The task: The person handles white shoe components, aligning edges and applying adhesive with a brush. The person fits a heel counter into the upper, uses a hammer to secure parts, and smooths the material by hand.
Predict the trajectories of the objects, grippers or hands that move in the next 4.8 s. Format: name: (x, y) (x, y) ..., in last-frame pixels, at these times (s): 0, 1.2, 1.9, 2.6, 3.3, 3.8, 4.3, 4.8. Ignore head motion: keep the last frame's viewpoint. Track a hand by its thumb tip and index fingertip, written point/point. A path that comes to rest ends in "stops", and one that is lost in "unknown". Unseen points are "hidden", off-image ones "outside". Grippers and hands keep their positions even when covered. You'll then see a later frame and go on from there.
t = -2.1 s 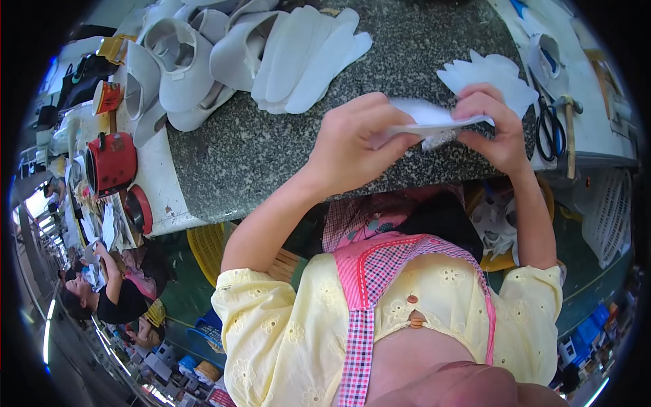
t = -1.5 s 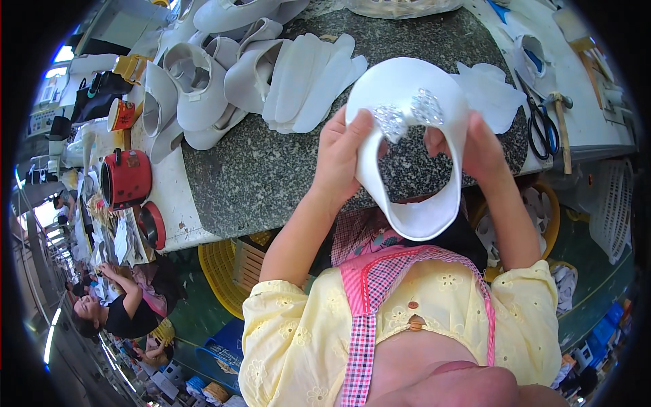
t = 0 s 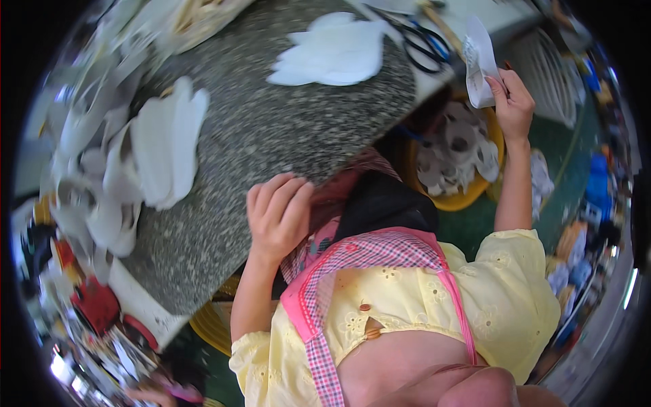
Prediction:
white shoe upper with sparkly bow: (480, 63) (495, 125) hidden hidden hidden hidden hidden hidden
left hand: (304, 195)/(309, 183) (317, 188)/(328, 176) (293, 175)/(294, 163) (280, 168)/(268, 149) unknown
right hand: (489, 75)/(492, 71) (501, 126)/(502, 119) (406, 29)/(400, 23) (280, 134)/(253, 119) (274, 130)/(253, 112) (277, 125)/(254, 106) (287, 122)/(264, 110) (261, 104)/(240, 94)

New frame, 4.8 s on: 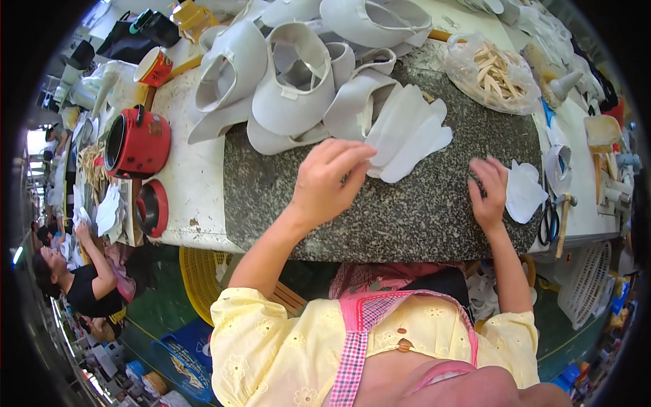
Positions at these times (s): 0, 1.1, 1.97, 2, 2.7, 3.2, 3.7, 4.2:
white shoe upper with sparkly bow: (370, 17) (401, 33) (483, 86) (496, 90) (466, 150) (471, 181) (469, 176) (471, 185)
left hand: (364, 164)/(373, 151) (345, 19)/(333, 6) (325, 19)/(320, 11) (333, 14)/outside (451, 189)/(448, 178) (457, 205)/(451, 198) (447, 203)/(444, 199) (446, 202)/(446, 197)
right hand: (472, 180)/(473, 164) (392, 56)/(385, 35) (452, 120)/(456, 94) (472, 133)/(481, 106) (474, 191)/(470, 180) (478, 219)/(477, 205) (476, 208)/(479, 205) (478, 221)/(482, 212)

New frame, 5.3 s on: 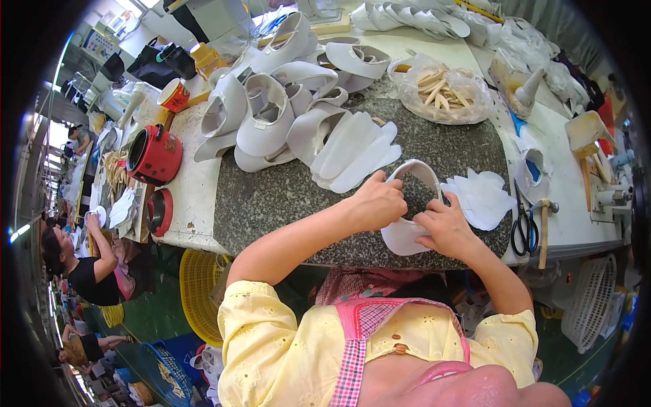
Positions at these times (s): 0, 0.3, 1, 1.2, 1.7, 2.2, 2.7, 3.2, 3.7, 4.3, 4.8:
white shoe upper with sparkly bow: (411, 209) (406, 208) (406, 214) (406, 214) (408, 198) (407, 200) (412, 193) (412, 192) (407, 196) (406, 200) (419, 194)
small white toe reinforcement piece: hidden hidden hidden hidden hidden hidden hidden hidden hidden (476, 187) (533, 189)
left hand: (391, 220)/(389, 215) (385, 219)/(385, 217) (386, 223)/(387, 221) (394, 229)/(386, 219) (388, 202)/(387, 201) (391, 208)/(389, 203) (392, 208)/(390, 206) (391, 208)/(413, 197) (399, 226)/(409, 210) (391, 217)/(402, 209) (469, 227)/(470, 194)
right hand: (420, 240)/(420, 223) (416, 241)/(415, 223) (416, 243)/(414, 226) (416, 243)/(414, 224) (416, 227)/(415, 208) (416, 230)/(413, 208) (419, 228)/(421, 212) (414, 223)/(403, 205) (482, 217)/(485, 207) (475, 182)/(483, 169) (557, 200)/(559, 195)

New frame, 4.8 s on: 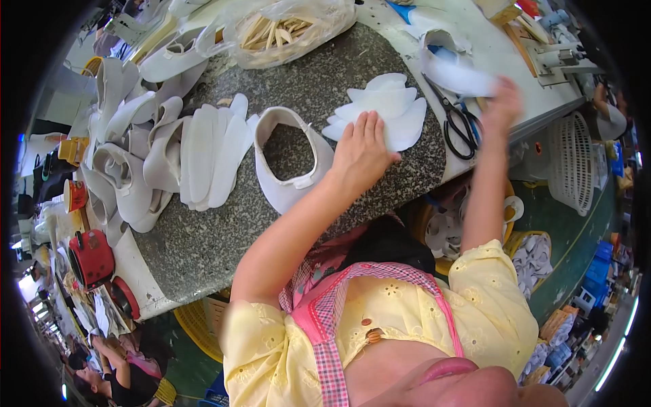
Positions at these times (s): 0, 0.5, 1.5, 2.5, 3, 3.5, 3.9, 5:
white shoe upper with sparkly bow: (292, 160) (292, 160) (294, 164) (272, 192) (274, 276) (263, 173) (248, 173) (283, 163)
small white toe reinforcement piece: (460, 77) (359, 231) (319, 189) (320, 217) hidden hidden hidden hidden
left hand: (394, 154)/(377, 117) (343, 245)/(337, 235) (299, 195)/(287, 189) (298, 229)/(284, 222) (196, 286)/(289, 282) (233, 170)/(218, 144) (256, 179)/(222, 151) (226, 146)/(240, 150)
right hand: (497, 80)/(497, 74) (370, 226)/(377, 220) (345, 173)/(354, 167) (324, 190)/(309, 161) (332, 215)/(311, 203) (321, 150)/(330, 127) (281, 169)/(275, 164) (282, 172)/(275, 158)

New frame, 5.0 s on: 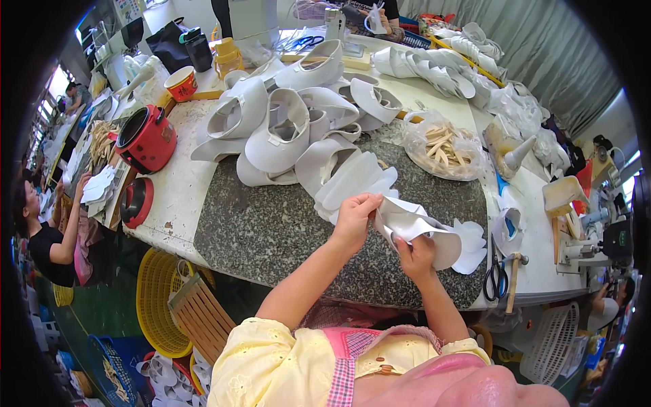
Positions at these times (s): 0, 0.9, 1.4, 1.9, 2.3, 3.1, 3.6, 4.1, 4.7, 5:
white shoe upper with sparkly bow: (417, 232) (429, 213) (406, 225) (413, 215) (417, 243) (414, 239) (398, 222) stops
long white heel counter strip: hidden hidden hidden hidden hidden hidden (338, 184) (147, 78) (139, 128) (145, 129)
left hand: (379, 192)/(384, 202) (401, 202)/(398, 198) (372, 179)/(380, 189) (399, 238)/(400, 218) (369, 264)/(381, 255) (377, 256)/(377, 241) (325, 203)/(331, 197) (125, 102)/(129, 101) (133, 123)/(132, 124) (145, 124)/(141, 126)
right hand: (396, 237)/(399, 225) (422, 200)/(421, 194) (428, 238)/(432, 230) (420, 248)/(433, 230) (396, 275)/(390, 259) (388, 281)/(388, 264) (386, 292)/(397, 281) (313, 257)/(311, 225) (323, 259)/(316, 237) (321, 260)/(312, 239)

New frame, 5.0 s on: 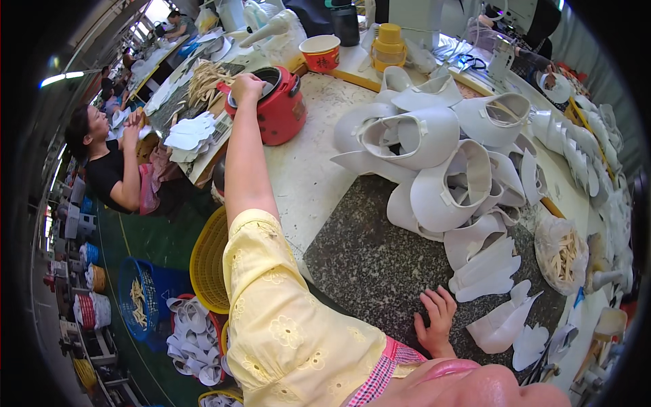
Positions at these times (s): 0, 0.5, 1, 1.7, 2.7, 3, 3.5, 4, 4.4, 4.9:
white shoe upper with sparkly bow: (501, 321) (501, 321) (501, 321) (501, 321) (456, 320) (434, 341) (450, 330) (444, 326) (465, 330) (459, 321)
long white heel counter strip: (264, 89) (260, 77) (216, 106) (524, 302) (452, 354) hidden hidden hidden hidden hidden
left hand: (265, 83)/(260, 83) (245, 68)/(237, 72) (212, 105)/(219, 103) (477, 324)/(477, 324) (433, 328)/(436, 325) (429, 331)/(444, 314) (426, 328)/(445, 317) (424, 324)/(445, 315) (428, 331)/(441, 327) (437, 336)/(444, 328)
right hand: (418, 315)/(423, 296) (417, 313)/(422, 295) (416, 310)/(418, 295) (511, 302)/(522, 300) (456, 355)/(464, 349) (445, 354)/(453, 350) (454, 343)/(466, 340) (452, 344)/(461, 344) (447, 344)/(455, 343) (461, 347)/(474, 341)

